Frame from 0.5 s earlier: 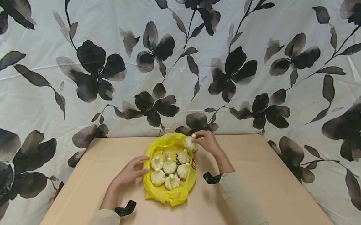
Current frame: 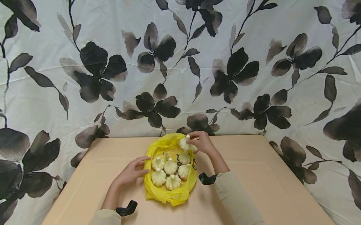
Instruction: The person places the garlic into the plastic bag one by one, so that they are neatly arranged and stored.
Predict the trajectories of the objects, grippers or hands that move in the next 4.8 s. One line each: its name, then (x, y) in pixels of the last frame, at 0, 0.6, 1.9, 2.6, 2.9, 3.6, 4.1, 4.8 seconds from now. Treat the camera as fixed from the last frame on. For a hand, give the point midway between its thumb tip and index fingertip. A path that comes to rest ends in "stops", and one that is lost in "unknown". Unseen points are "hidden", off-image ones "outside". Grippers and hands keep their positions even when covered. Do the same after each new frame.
white garlic bulb: (185, 144) (176, 141) (167, 145) (163, 146) (163, 147) (165, 149) (167, 144) (167, 144)
left hand: (148, 165) (150, 161) (149, 159) (149, 159) (148, 159) (149, 159) (152, 156) (153, 155)
right hand: (185, 139) (175, 137) (165, 141) (162, 141) (161, 142) (163, 142) (168, 137) (174, 134)

